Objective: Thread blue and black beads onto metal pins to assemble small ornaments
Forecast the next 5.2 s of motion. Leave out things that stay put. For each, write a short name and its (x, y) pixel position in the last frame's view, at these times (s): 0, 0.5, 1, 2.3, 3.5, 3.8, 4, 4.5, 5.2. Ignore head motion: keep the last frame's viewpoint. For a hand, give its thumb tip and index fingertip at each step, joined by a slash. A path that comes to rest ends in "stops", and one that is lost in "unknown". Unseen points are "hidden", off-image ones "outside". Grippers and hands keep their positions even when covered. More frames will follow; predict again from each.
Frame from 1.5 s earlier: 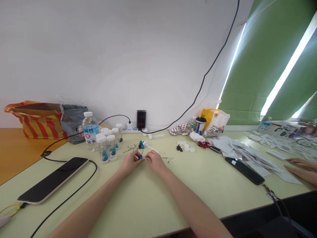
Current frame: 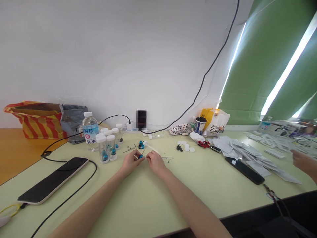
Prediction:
black bead base: (178, 147) (178, 147) (178, 147) (168, 149) (147, 158) (147, 158) (147, 158) (147, 159) (144, 159)
left hand: (144, 157)/(142, 157) (143, 155)/(141, 156) (142, 155)/(140, 155) (140, 152)/(140, 153) (143, 156)/(143, 156) stops
right hand: (148, 159)/(146, 159) (149, 160)/(148, 161) (165, 150)/(165, 146) (168, 150)/(169, 150) (147, 160)/(145, 161) (147, 160)/(146, 161) (147, 160)/(145, 161) (143, 162)/(146, 163) (140, 165)/(145, 161)

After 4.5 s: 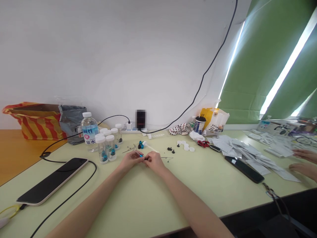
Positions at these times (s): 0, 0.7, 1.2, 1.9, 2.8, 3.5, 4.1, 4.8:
right hand: (142, 162)/(145, 163) (140, 165)/(145, 161) (139, 167)/(145, 161) (140, 169)/(143, 160) (140, 167)/(143, 161) (142, 167)/(143, 161) (142, 167)/(143, 161) (143, 162)/(145, 157)

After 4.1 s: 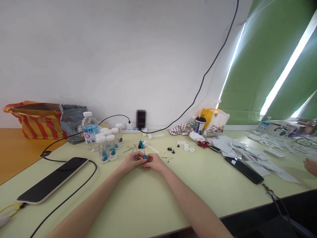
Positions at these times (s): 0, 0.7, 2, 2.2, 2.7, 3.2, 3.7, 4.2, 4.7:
right hand: (143, 167)/(143, 161) (143, 162)/(145, 157) (143, 160)/(145, 155) (143, 163)/(145, 155) stops

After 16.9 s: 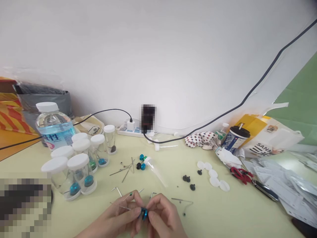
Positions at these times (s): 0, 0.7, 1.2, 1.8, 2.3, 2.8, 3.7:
right hand: (150, 208)/(148, 213) (152, 207)/(148, 211) (148, 215)/(148, 212) (153, 204)/(149, 212) (150, 212)/(148, 211) (150, 213)/(148, 211) (152, 206)/(148, 207)

